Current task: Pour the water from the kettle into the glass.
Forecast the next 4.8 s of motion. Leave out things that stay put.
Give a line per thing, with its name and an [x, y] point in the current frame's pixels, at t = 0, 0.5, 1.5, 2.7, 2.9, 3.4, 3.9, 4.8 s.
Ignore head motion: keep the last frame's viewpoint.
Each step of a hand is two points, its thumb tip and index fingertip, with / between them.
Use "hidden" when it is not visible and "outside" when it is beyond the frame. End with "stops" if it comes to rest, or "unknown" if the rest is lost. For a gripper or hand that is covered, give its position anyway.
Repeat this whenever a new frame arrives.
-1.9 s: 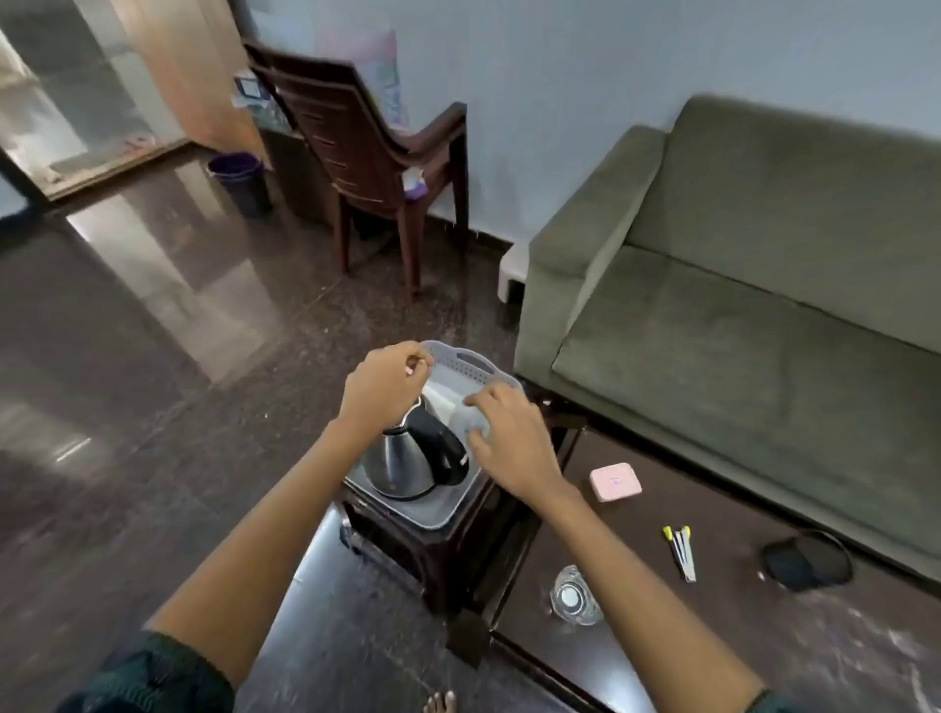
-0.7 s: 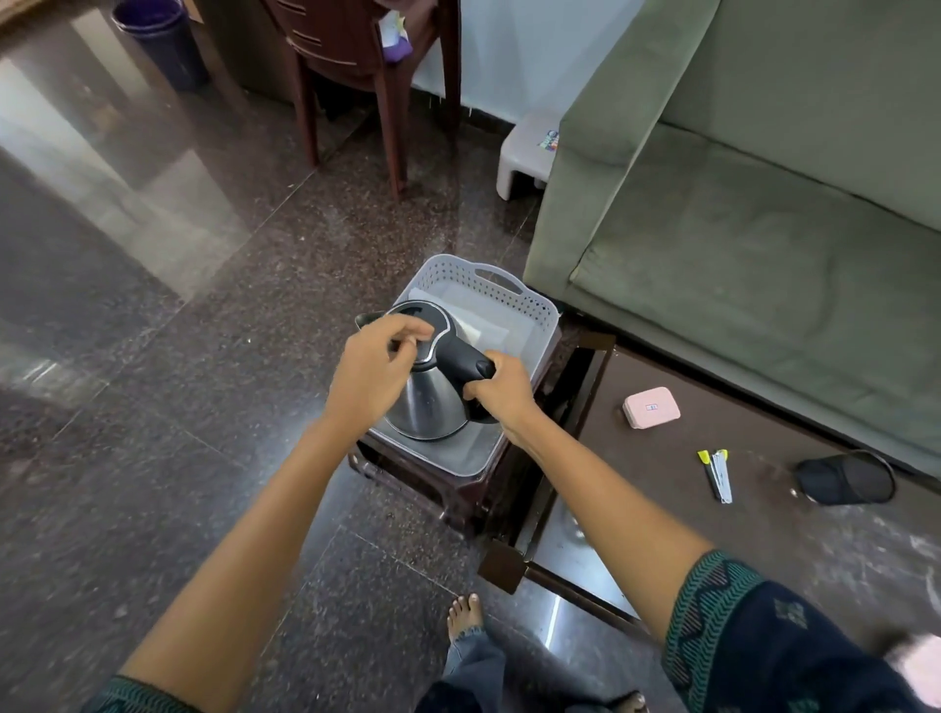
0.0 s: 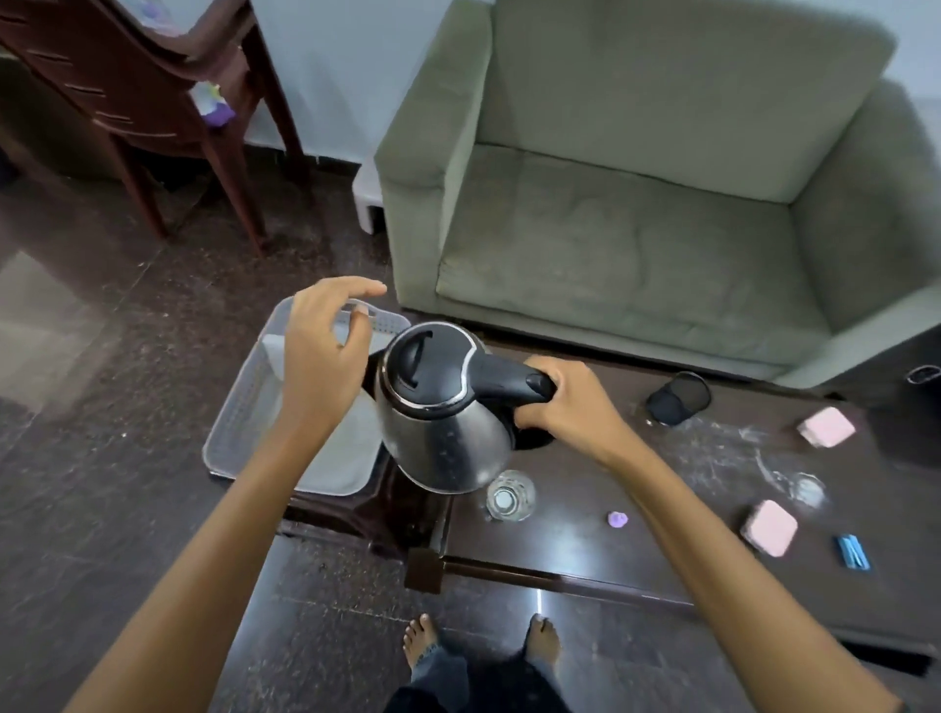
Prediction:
steel kettle with black handle: [448, 412] [604, 512] [596, 519] [582, 511] [582, 512] [584, 512] [591, 510] [601, 510]
left hand: [355, 306]/[381, 289] [482, 411]/[502, 401] [495, 482]/[495, 475] [491, 488]/[489, 476] stops
right hand: [519, 420]/[522, 403] [658, 536]/[675, 523] [599, 526]/[609, 496] [578, 506]/[583, 493] [579, 508]/[583, 493] [583, 508]/[587, 495] [588, 503]/[592, 495] [593, 502]/[591, 484]

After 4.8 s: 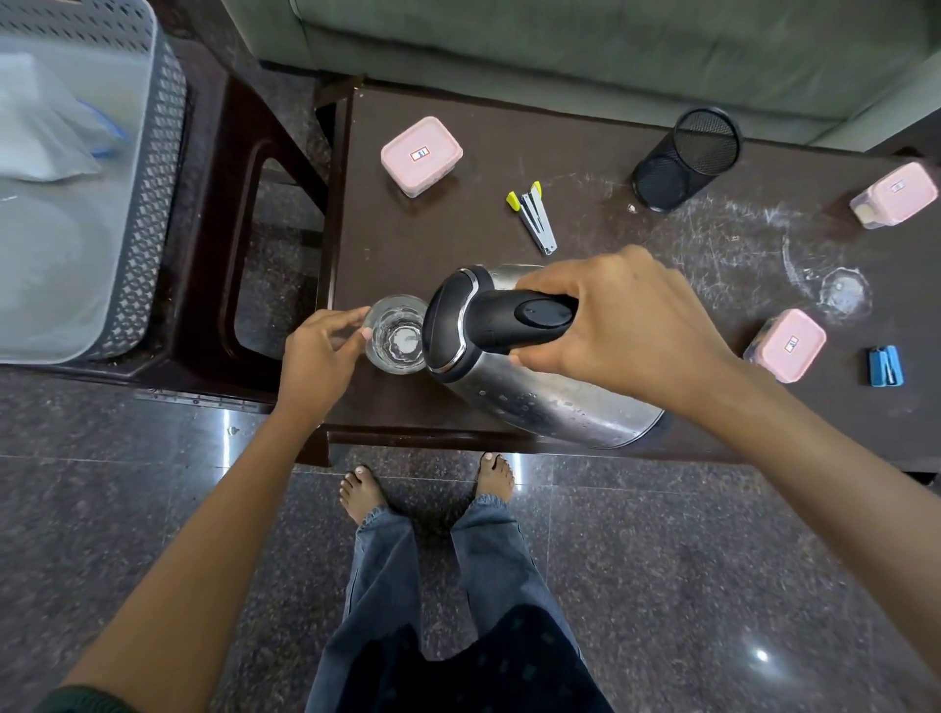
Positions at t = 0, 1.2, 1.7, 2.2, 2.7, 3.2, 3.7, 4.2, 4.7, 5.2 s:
steel kettle with black handle: [529, 357] [537, 352] [525, 349] [517, 352] [521, 353] [516, 354] stops
right hand: [516, 341]/[517, 308] [514, 338]/[515, 298] [506, 334]/[503, 297] [501, 335]/[496, 304] [498, 329]/[495, 293] [490, 332]/[483, 291] stops

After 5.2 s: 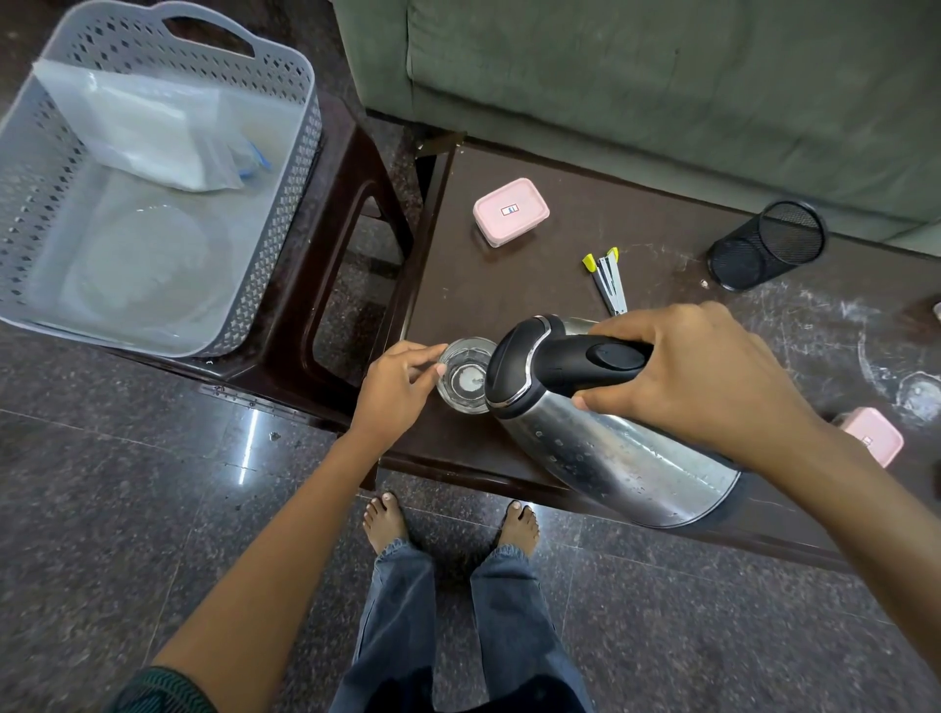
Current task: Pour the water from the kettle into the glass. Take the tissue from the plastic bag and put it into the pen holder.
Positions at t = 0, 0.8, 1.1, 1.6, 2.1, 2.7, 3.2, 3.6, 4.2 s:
steel kettle with black handle: [600, 419] [596, 421] [595, 423] [586, 423] [584, 419] [581, 434] [247, 363] hidden outside
left hand: [441, 364]/[442, 342] [439, 364]/[443, 341] [439, 365]/[441, 341] [440, 364]/[441, 342] [441, 365]/[443, 341] [442, 364]/[442, 342] [254, 270]/[338, 281] outside outside
right hand: [578, 392]/[581, 356] [567, 391]/[573, 356] [560, 389]/[567, 350] [543, 383]/[556, 342] [547, 383]/[562, 350] [619, 466]/[623, 383] [501, 408]/[479, 245] outside outside

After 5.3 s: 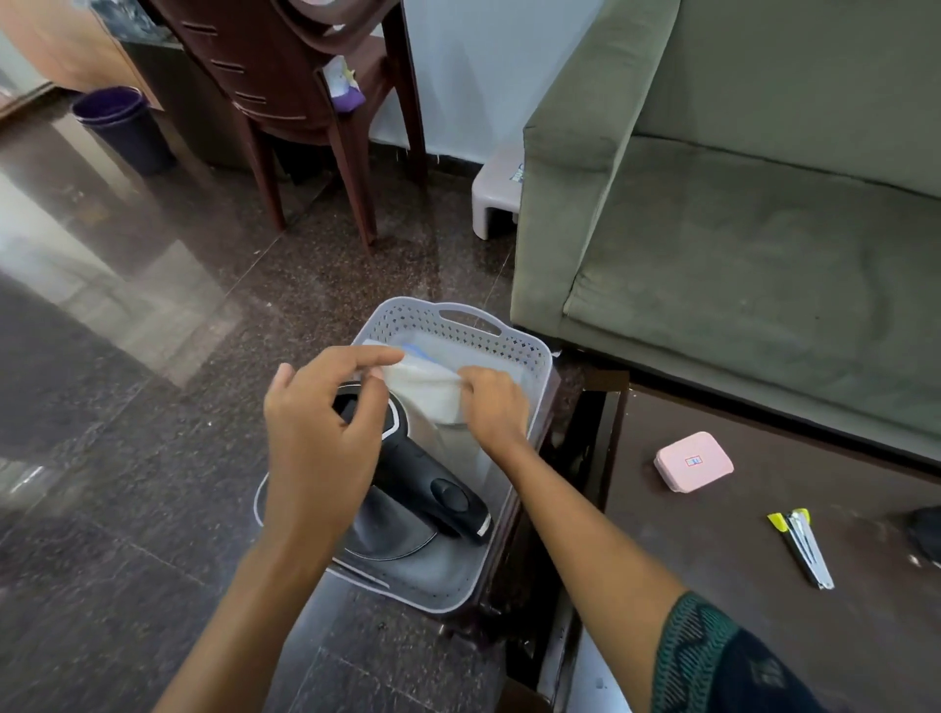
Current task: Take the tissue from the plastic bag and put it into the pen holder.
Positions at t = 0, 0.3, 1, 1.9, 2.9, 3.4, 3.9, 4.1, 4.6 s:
plastic bag with blue zip: [423, 385] [567, 377] [923, 572] [823, 572] [849, 569] [868, 568] [839, 580] [836, 595] [779, 577]
white tissue: hidden hidden hidden hidden hidden [847, 549] [851, 602] [922, 639] [935, 637]
left hand: [374, 366]/[405, 350] [577, 375]/[594, 314] [921, 584]/[892, 554] [763, 542]/[708, 519] [817, 520]/[811, 529] [797, 513]/[791, 535] [842, 541]/[790, 534] [820, 583]/[772, 558] [786, 603]/[733, 559]
right hand: [477, 386]/[463, 388] [637, 421]/[616, 408] outside [862, 572]/[822, 528] [794, 543]/[790, 554] [874, 571]/[871, 568] [883, 602]/[877, 593] outside outside

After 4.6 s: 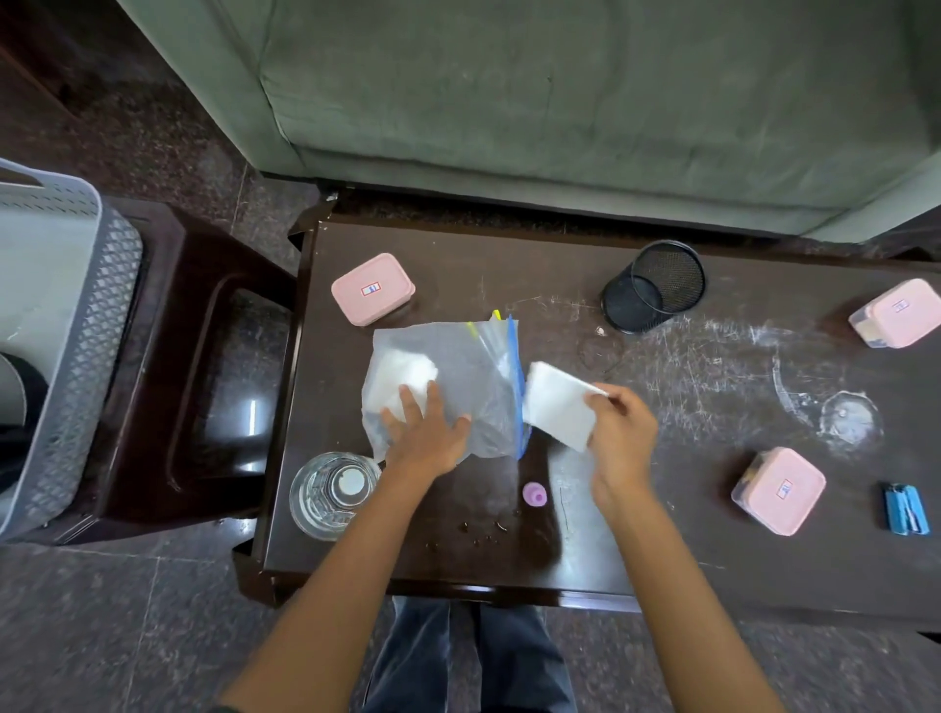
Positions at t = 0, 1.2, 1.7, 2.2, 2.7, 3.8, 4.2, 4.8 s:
white tissue: [560, 406] [607, 374] [580, 336] [591, 388] [596, 379] [618, 386] [648, 351] [742, 262]
left hand: [462, 411]/[430, 381] [577, 354]/[587, 356] [594, 359]/[602, 361] [598, 362]/[601, 359] [603, 362]/[612, 361] [614, 369]/[610, 339] [605, 343]/[602, 336] [574, 299]/[602, 286]
right hand: [588, 399]/[588, 393] [703, 377]/[699, 364] [599, 367]/[601, 361] [603, 377]/[605, 375] [604, 368]/[613, 378] [633, 376]/[642, 360] [688, 339]/[692, 312] [824, 241]/[791, 217]

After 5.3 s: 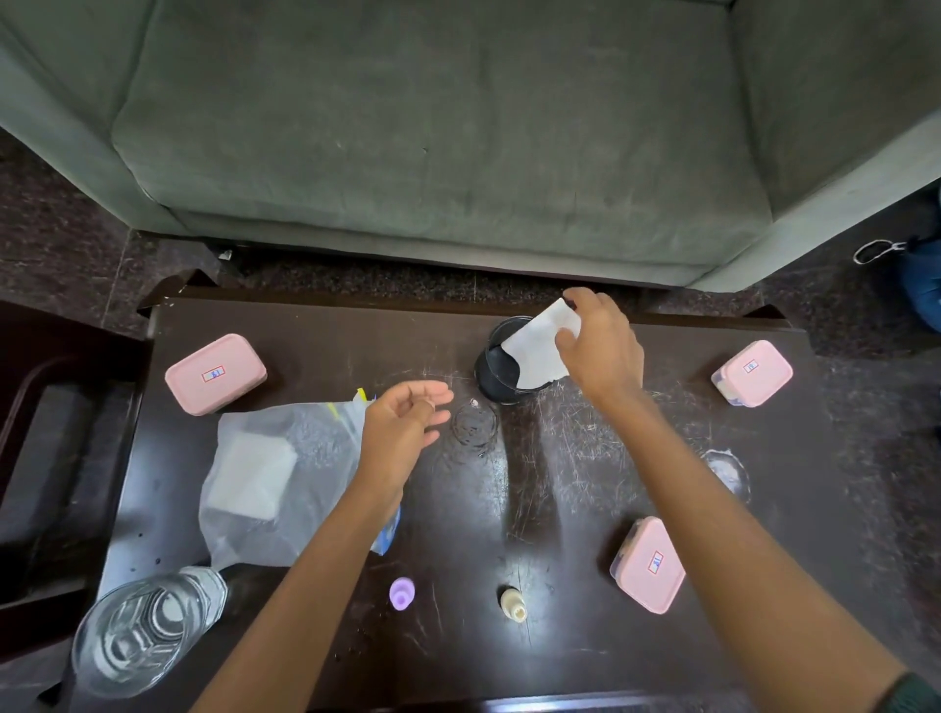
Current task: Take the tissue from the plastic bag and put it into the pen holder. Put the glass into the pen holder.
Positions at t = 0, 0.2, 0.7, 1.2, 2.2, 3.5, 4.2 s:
clear drinking glass: [147, 629] [147, 629] [147, 629] [185, 608] [393, 522] [481, 430] [481, 429]
white tissue: [540, 345] [540, 346] [546, 344] [546, 344] [546, 344] [590, 416] [581, 418]
black mesh pen holder: [510, 363] [510, 363] [510, 363] [510, 363] [510, 363] [554, 431] [548, 430]
left hand: [427, 399]/[447, 387] [421, 405]/[444, 393] [224, 539]/[248, 514] [184, 675]/[142, 567] [395, 607]/[408, 480] [485, 469]/[496, 386] [504, 474]/[488, 365]
right hand: [571, 329]/[570, 290] [553, 331]/[589, 273] [358, 496]/[344, 463] [275, 591]/[255, 544] [567, 481]/[562, 459] [531, 456]/[592, 414] [522, 459]/[583, 411]

